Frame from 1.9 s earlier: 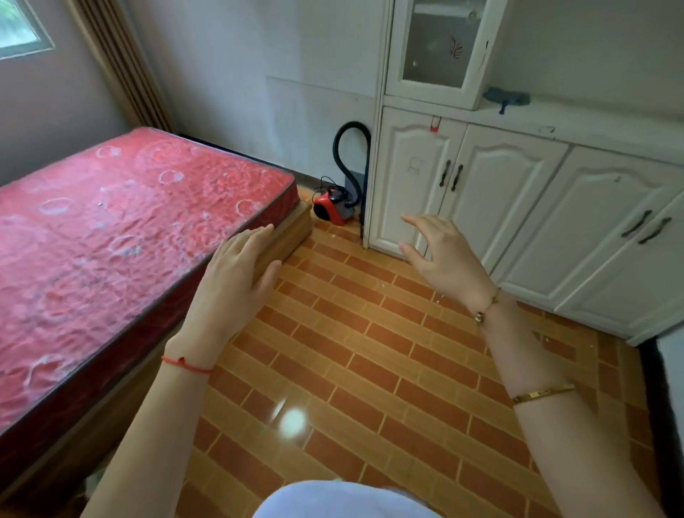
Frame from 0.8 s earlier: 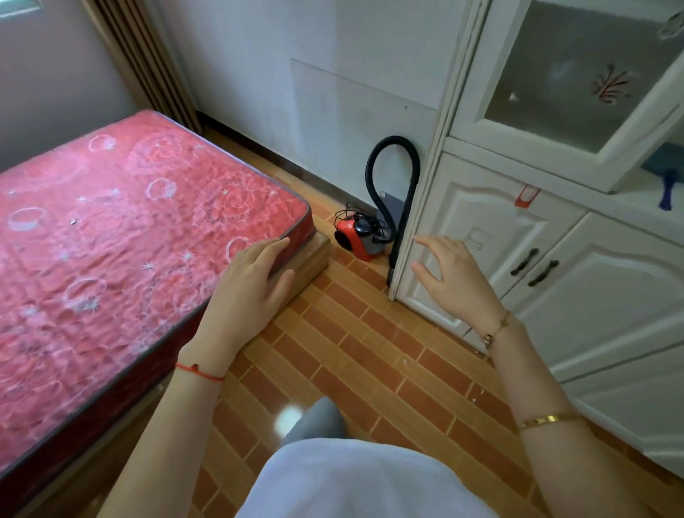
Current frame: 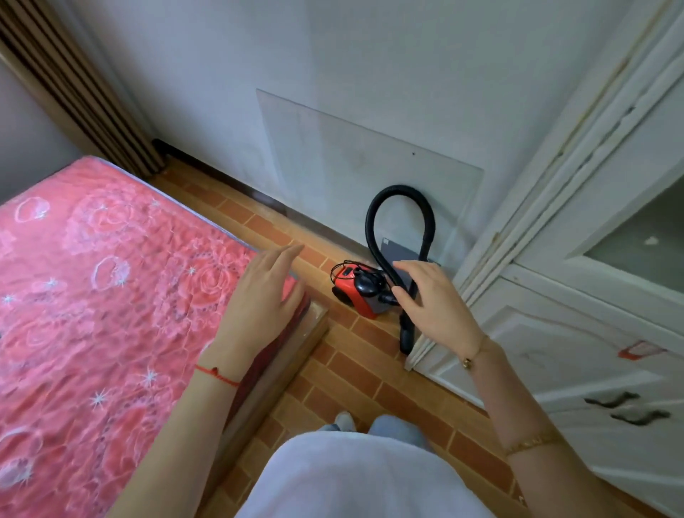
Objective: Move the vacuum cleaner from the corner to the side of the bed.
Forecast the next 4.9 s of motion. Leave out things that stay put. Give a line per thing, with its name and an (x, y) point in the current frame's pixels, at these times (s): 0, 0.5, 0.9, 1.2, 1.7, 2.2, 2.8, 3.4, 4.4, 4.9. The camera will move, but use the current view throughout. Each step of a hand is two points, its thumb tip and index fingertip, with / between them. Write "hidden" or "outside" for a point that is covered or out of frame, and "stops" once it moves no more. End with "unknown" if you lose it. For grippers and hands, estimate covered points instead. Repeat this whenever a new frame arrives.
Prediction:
red and black canister vacuum cleaner: (361, 288) (361, 288) (361, 288) (361, 288) (361, 288) (361, 288) (365, 291) (355, 285) (330, 266) (304, 330)
black vacuum wand with hose and nozzle: (421, 258) (421, 258) (421, 258) (421, 258) (421, 258) (421, 258) (413, 268) (411, 248) (402, 197) (346, 223)
left hand: (302, 278)/(300, 246) (336, 207)/(338, 186) (348, 201)/(350, 186) (354, 215)/(360, 202) (357, 261)/(364, 248) (361, 278)/(369, 265) (360, 277)/(366, 272) (353, 263)/(359, 258) (324, 242)/(325, 231) (292, 314)/(285, 299)
right hand: (395, 286)/(393, 262) (404, 224)/(406, 210) (399, 222)/(407, 207) (394, 229)/(413, 217) (390, 267)/(422, 256) (389, 277)/(421, 264) (396, 273)/(409, 268) (398, 249)/(406, 243) (381, 197)/(394, 190) (344, 244)/(346, 229)

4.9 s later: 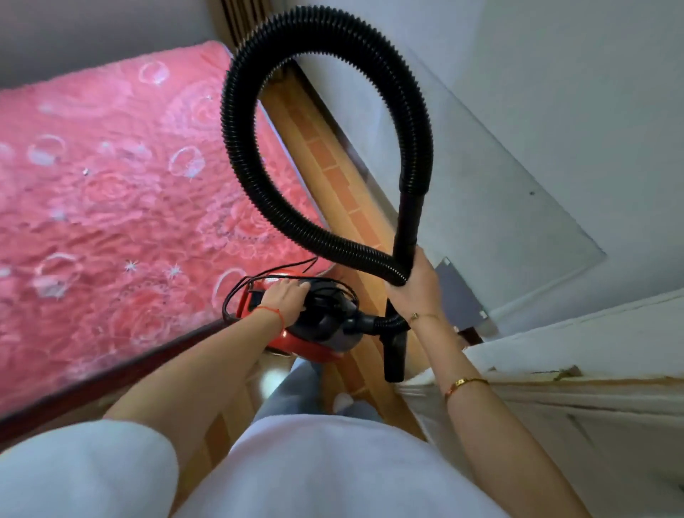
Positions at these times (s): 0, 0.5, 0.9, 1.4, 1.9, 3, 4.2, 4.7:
red and black canister vacuum cleaner: (311, 318) (182, 430) outside outside outside outside (36, 506) (35, 508)
black vacuum wand with hose and nozzle: (405, 244) (220, 307) (23, 418) outside outside outside (40, 429) (8, 450)
left hand: (302, 305)/(304, 285) (164, 425)/(157, 401) outside outside outside outside outside/(8, 504) outside
right hand: (387, 271)/(398, 255) (225, 348)/(225, 324) (53, 464)/(43, 429) outside outside outside (28, 459)/(47, 436) outside/(10, 448)

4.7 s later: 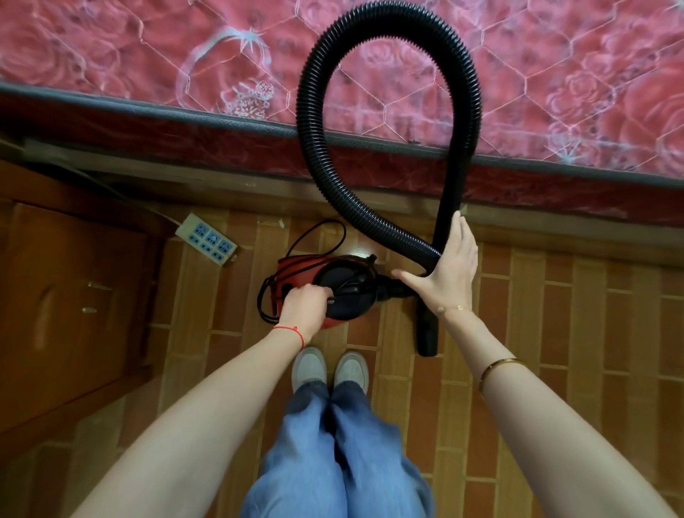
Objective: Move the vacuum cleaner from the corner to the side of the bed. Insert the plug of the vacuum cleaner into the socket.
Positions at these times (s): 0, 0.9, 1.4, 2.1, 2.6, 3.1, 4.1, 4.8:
black power plug with cord: hidden (349, 287) (304, 259) (181, 140) (141, 202) (194, 236) (211, 249) (207, 249)
left hand: (318, 299)/(330, 295) (325, 290)/(333, 276) (245, 300)/(244, 296) (167, 315)/(166, 278) (160, 296)/(153, 265) (190, 273)/(180, 254) (218, 259)/(196, 242) (219, 259)/(198, 243)
right hand: (395, 267)/(458, 215) (369, 282)/(371, 277) (321, 244)/(323, 251) (209, 195)/(206, 188) (164, 206)/(160, 196) (200, 228)/(202, 226) (203, 242)/(208, 229) (207, 248)/(201, 238)

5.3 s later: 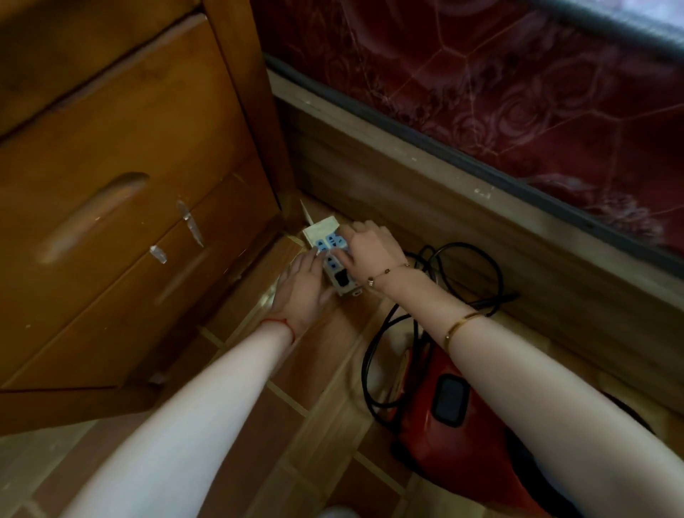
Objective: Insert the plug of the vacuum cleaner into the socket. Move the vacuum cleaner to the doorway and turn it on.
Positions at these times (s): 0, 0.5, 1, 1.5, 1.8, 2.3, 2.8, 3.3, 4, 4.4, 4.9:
red and black canister vacuum cleaner: (497, 433) (497, 433) (497, 433) (497, 433) (497, 433) (497, 433) (502, 434) (602, 511) hidden hidden hidden
left hand: (335, 284)/(323, 246) (362, 263)/(357, 221) (542, 289)/(540, 217) outside outside (671, 515)/(657, 432) (642, 493)/(624, 451) outside unknown
right hand: (333, 244)/(339, 230) (390, 233)/(394, 202) outside unknown

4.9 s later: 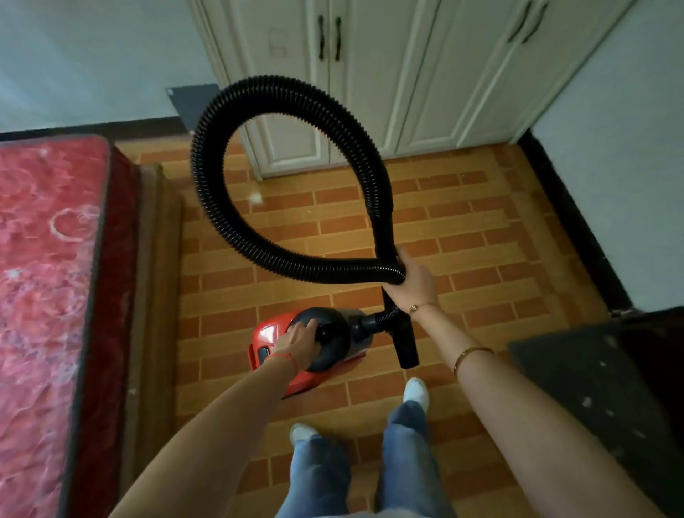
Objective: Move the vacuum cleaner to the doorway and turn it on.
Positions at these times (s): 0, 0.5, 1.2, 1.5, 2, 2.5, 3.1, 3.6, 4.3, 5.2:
red and black canister vacuum cleaner: (312, 343) (420, 319) (494, 289) (492, 282) (473, 287) (460, 291) stops
black vacuum wand with hose and nozzle: (385, 246) (548, 231) (641, 237) (620, 239) (563, 254) (540, 262) (534, 266) (531, 262) (521, 264) (524, 264)
left hand: (312, 340)/(312, 330) (435, 315)/(430, 304) (513, 283)/(511, 273) (507, 276)/(507, 267) (480, 283)/(482, 276) (467, 285)/(470, 281) (462, 290)/(465, 283) (464, 291)/(462, 278) (437, 304)/(432, 287) (433, 297)/(433, 282)
right hand: (381, 274)/(383, 249) (535, 258)/(539, 239) (623, 256)/(630, 241) (600, 257)/(609, 242) (554, 267)/(557, 257) (530, 274)/(536, 263) (523, 278)/(529, 269) (519, 276)/(527, 266) (513, 277)/(521, 268) (510, 276)/(522, 268)

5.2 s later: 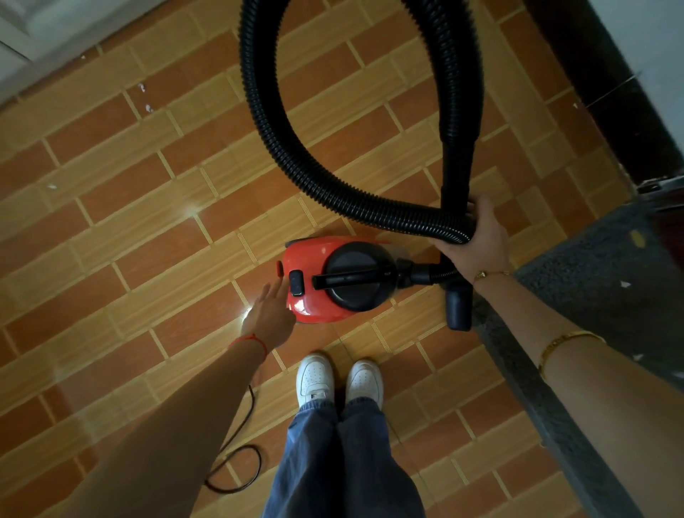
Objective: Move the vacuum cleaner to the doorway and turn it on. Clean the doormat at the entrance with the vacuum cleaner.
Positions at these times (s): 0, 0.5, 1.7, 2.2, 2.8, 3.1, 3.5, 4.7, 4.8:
black vacuum wand with hose and nozzle: (455, 194) (488, 178) (476, 229) (499, 311) (644, 400) outside outside outside outside
left hand: (290, 311)/(288, 274) (241, 185)/(241, 149) (454, 212)/(432, 188) (524, 357)/(501, 286) outside outside outside outside outside
right hand: (428, 236)/(457, 200) (446, 195)/(471, 171) (439, 245)/(456, 209) (482, 310)/(477, 284) (589, 389)/(582, 342) (634, 440)/(627, 419) outside outside outside

